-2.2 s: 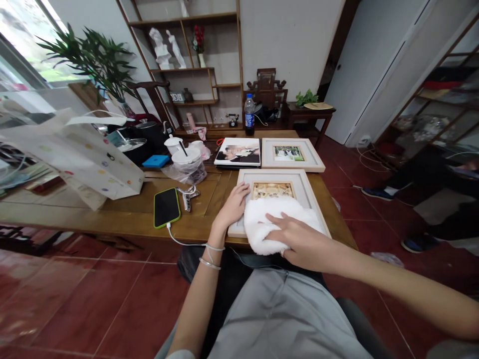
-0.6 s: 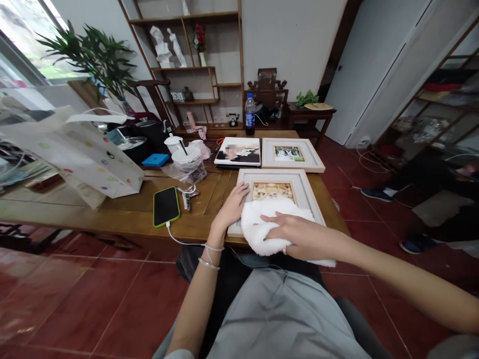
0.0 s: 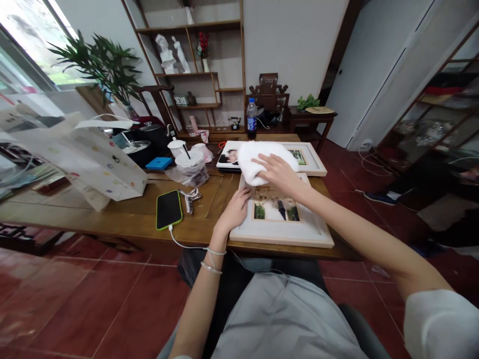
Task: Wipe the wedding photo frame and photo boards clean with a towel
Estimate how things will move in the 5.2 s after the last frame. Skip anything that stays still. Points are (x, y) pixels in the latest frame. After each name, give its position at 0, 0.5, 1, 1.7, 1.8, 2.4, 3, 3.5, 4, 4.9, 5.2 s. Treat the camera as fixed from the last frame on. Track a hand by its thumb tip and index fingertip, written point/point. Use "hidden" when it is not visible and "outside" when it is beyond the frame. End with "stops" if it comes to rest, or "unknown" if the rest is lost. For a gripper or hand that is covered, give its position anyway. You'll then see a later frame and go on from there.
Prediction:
white towel: (266, 162) (290, 176) (310, 177) (301, 173) (300, 170) (305, 225) (296, 172) (298, 228) (296, 175) (281, 208) (280, 169)
right hand: (265, 179)/(257, 179) (294, 187)/(285, 190) (312, 189)/(299, 186) (303, 186)/(289, 177) (300, 183)/(287, 175) (318, 243)/(296, 242) (294, 184)/(282, 176) (306, 248)/(285, 243) (296, 190)/(282, 181) (286, 224)/(265, 217) (278, 183)/(267, 177)

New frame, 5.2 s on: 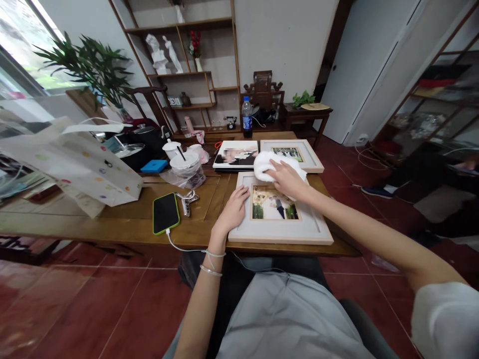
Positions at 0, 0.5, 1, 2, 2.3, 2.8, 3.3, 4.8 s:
white towel: (277, 168) (273, 205) (269, 224) (324, 213) (291, 220) (262, 167) (308, 173) (308, 202)
right hand: (276, 182)/(265, 176) (265, 222)/(259, 223) (260, 244)/(246, 238) (345, 229)/(324, 238) (305, 242)/(289, 250) (267, 181)/(255, 181) (314, 182)/(302, 186) (309, 217)/(293, 215)

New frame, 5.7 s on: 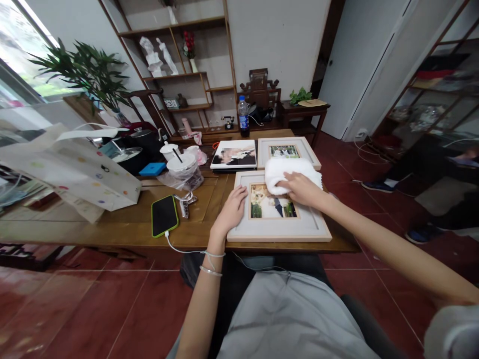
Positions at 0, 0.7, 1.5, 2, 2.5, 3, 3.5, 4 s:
white towel: (291, 176) (292, 197) (296, 219) (290, 180) (292, 194) (285, 212) (281, 173) (283, 228)
right hand: (292, 190)/(279, 187) (301, 216)/(278, 208) (304, 238)/(280, 232) (295, 196)/(278, 187) (293, 211)/(276, 208) (291, 233)/(268, 222) (280, 191)/(264, 186) (300, 248)/(271, 250)

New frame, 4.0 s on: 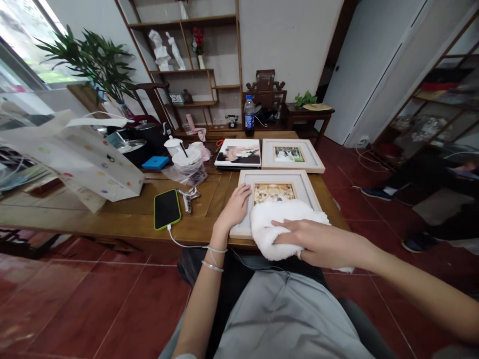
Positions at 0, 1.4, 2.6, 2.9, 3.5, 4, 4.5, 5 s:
white towel: (288, 227) (279, 212) (329, 205) (287, 213) (316, 200) (309, 195) (254, 152) (307, 176)
right hand: (304, 247)/(275, 248) (286, 231)/(261, 227) (335, 226)/(322, 234) (291, 238)/(266, 233) (334, 223)/(316, 228) (307, 216)/(286, 209) (258, 176)/(244, 176) (315, 185)/(297, 187)

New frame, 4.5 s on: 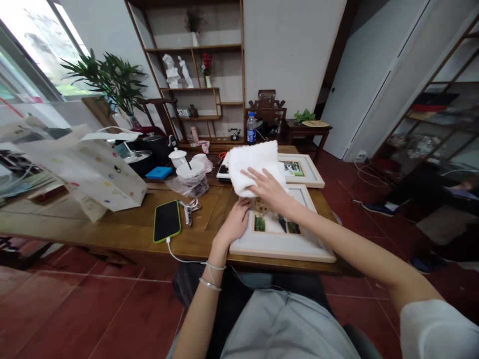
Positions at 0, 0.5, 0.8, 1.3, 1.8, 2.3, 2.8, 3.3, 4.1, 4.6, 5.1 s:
white towel: (255, 168) (307, 192) (308, 192) (265, 192) (324, 179) (303, 203) (301, 231) (307, 181) (301, 191) (304, 234) (290, 203)
right hand: (259, 191)/(245, 190) (315, 201)/(297, 202) (312, 204)/(293, 198) (274, 205)/(255, 204) (335, 189)/(317, 183) (309, 221)/(289, 214) (314, 250)/(288, 235) (312, 197)/(296, 187) (306, 206)/(287, 197) (316, 259)/(290, 250) (302, 220)/(279, 212)

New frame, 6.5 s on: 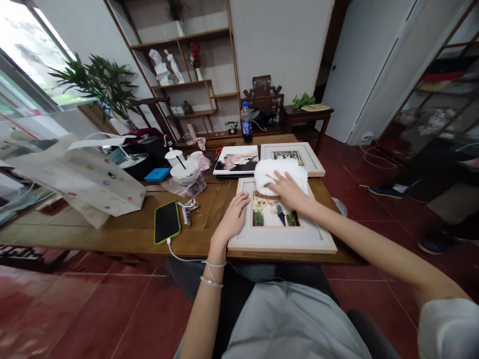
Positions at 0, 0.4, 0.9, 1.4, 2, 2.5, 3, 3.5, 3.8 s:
white towel: (281, 177) (282, 232) (281, 190) (276, 217) (268, 155) (274, 179) (299, 183) (286, 191) (315, 194)
right hand: (281, 190)/(265, 186) (281, 256)/(266, 252) (281, 207)/(264, 200) (273, 242)/(254, 236) (279, 178)/(262, 165) (280, 193)/(264, 192) (300, 196)/(283, 193) (297, 203)/(279, 207) (329, 206)/(304, 208)

